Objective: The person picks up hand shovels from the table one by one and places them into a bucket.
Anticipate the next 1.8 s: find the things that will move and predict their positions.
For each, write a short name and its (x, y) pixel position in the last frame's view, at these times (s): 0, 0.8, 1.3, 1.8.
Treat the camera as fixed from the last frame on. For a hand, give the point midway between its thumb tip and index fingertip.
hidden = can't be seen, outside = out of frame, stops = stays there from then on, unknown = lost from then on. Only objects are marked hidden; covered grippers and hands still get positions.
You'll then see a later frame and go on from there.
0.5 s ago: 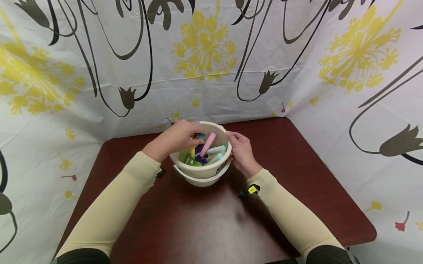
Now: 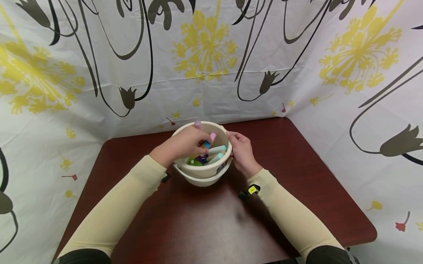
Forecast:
toy hand shovel with yellow and blue handle: (200, 153) (209, 154) stops

